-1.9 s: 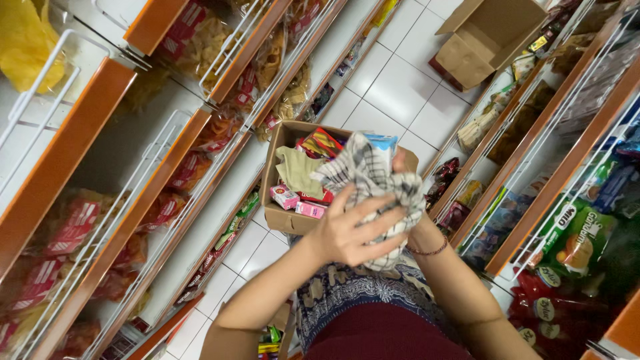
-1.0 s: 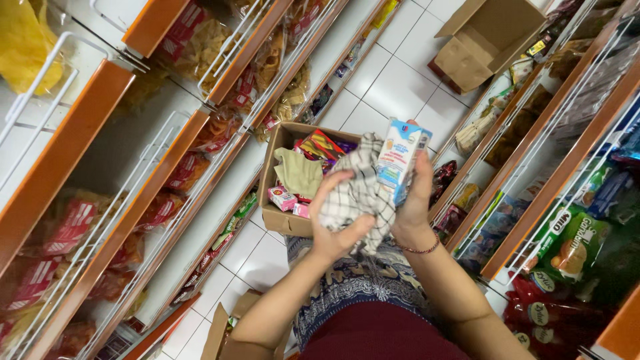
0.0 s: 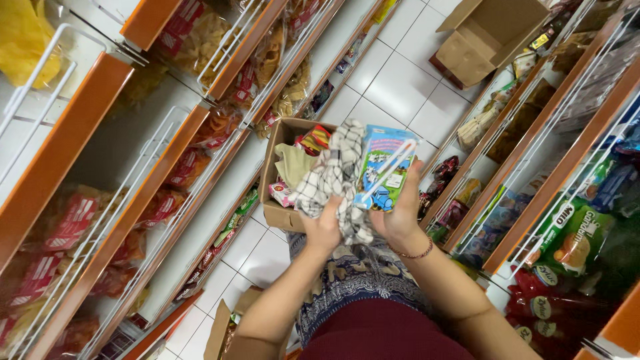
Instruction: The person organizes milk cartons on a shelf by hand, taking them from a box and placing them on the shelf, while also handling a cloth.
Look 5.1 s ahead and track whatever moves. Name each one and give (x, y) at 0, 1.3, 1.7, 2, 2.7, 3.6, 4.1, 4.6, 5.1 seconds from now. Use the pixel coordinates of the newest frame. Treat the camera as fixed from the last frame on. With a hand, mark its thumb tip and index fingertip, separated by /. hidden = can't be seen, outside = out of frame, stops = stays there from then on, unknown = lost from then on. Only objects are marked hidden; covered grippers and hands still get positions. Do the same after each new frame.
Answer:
blue Ultra Mimi Kids milk carton: (386, 168) (373, 150) (277, 144) (102, 175) outside outside hidden outside outside
left hand: (341, 193)/(332, 170) (343, 166)/(329, 145) (255, 200)/(227, 157) (57, 295)/outside unknown
right hand: (421, 163)/(386, 149) (375, 171)/(376, 128) (273, 184)/(278, 101) (100, 243)/(52, 130) unknown

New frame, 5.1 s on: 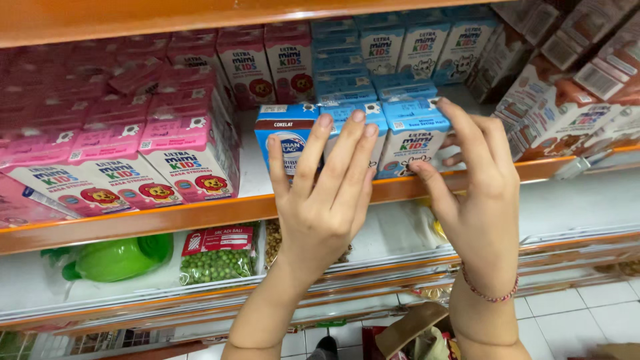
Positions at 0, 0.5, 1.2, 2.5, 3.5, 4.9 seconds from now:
blue Ultra Mimi Kids milk carton: (412, 136) (386, 133) hidden hidden hidden hidden
light green cloth: (456, 347) (456, 347) (456, 347) (465, 345) (438, 326) outside
green Kun chocolate milk carton: hidden hidden hidden hidden (459, 357) outside
left hand: (365, 167)/(369, 130) (471, 275)/(485, 259) outside outside/(467, 355) (421, 308)/(433, 312) outside
right hand: (413, 161)/(444, 102) (510, 241)/(540, 221) outside outside outside outside

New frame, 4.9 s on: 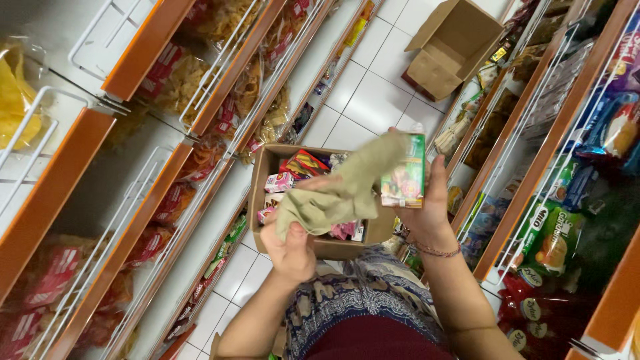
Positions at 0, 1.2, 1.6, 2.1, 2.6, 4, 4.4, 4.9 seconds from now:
white checkered cloth: (340, 161) (340, 161) (340, 161) (340, 161) (340, 161) (340, 161) (368, 170) (391, 152)
light green cloth: (338, 192) (325, 166) (372, 171) (382, 195) (385, 156) (325, 173) (311, 186) (311, 186)
green Kun chocolate milk carton: (404, 170) (403, 173) (391, 167) (416, 168) hidden (428, 169) (421, 176) (418, 179)
left hand: (309, 221)/(333, 188) (343, 198)/(310, 156) (374, 194)/(361, 146) (381, 219)/(379, 194) (393, 190)/(387, 142) (337, 178)/(328, 164) (367, 194)/(358, 163) (369, 187)/(370, 164)
right hand: (438, 158)/(396, 141) (430, 158)/(396, 156) (389, 197)/(376, 151) (428, 158)/(388, 125) (414, 166)/(379, 145) (425, 169)/(428, 152) (430, 180)/(425, 165) (418, 181)/(418, 164)

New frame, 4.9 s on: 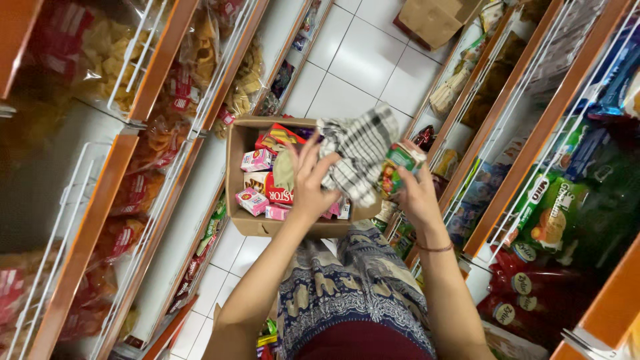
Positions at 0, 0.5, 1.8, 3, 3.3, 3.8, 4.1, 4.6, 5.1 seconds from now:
white checkered cloth: (357, 152) (358, 275) (278, 317) (246, 188) (245, 209) outside hidden hidden hidden
green Kun chocolate milk carton: (399, 167) (358, 155) (306, 164) (328, 185) (307, 185) outside outside hidden hidden
left hand: (342, 182)/(341, 156) (363, 241)/(349, 220) (330, 263)/(312, 251) (283, 192)/(253, 171) (291, 199)/(253, 170) outside outside unknown
right hand: (398, 169)/(399, 147) (376, 159)/(338, 158) (328, 191)/(323, 151) (308, 191)/(346, 167) (291, 195)/(309, 153) outside/(64, 322) outside unknown

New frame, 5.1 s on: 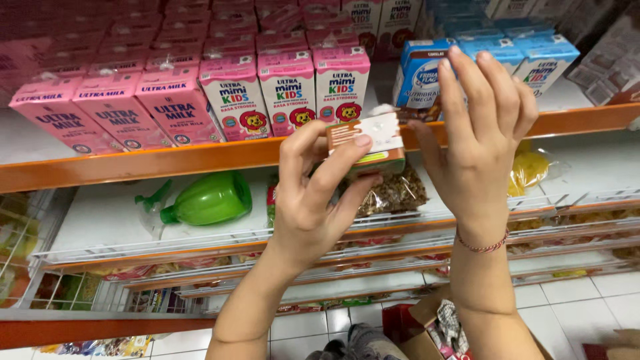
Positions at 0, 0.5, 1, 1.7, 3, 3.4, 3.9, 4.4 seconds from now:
blue Ultra Mimi Kids milk carton: (543, 65) (543, 65) (543, 65) (543, 65) (543, 65) (543, 65) (543, 65) (566, 82)
green Kun chocolate milk carton: (367, 145) (380, 119) (376, 111) (398, 94) (391, 111) (374, 112) (346, 101) (346, 101)
blue Frisian Flag chocolate milk carton: (424, 80) (402, 76) (426, 101) (432, 109) (428, 115) (419, 113) (397, 96) (397, 96)
left hand: (374, 177)/(362, 142) (370, 136)/(383, 98) (369, 128)/(382, 82) (378, 120)/(404, 71) (387, 131)/(392, 83) (376, 109)/(394, 89) (407, 120)/(429, 77) (440, 118)/(476, 73)
right hand: (425, 126)/(445, 79) (432, 111)/(418, 78) (435, 113)/(430, 81) (399, 128)/(444, 62) (437, 129)/(465, 84) (427, 122)/(460, 80) (515, 122)/(610, 76) (508, 116)/(572, 86)

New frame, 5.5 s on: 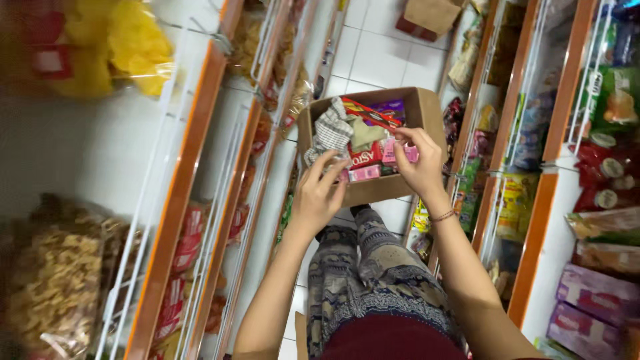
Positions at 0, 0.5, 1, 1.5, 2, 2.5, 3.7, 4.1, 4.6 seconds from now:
pink Ultra Milk carton: (391, 150) (406, 141) (400, 138) (406, 119) (381, 143) (328, 327) hidden hidden hidden
left hand: (343, 182)/(345, 160) (409, 155)/(397, 140) (403, 148)/(391, 139) (402, 130)/(396, 100) (386, 162)/(352, 127) (337, 359)/(256, 358) unknown
right hand: (396, 145)/(397, 131) (437, 143)/(436, 134) (422, 144)/(421, 134) (411, 132)/(397, 122) (381, 154)/(360, 140) (334, 298)/(282, 265) unknown

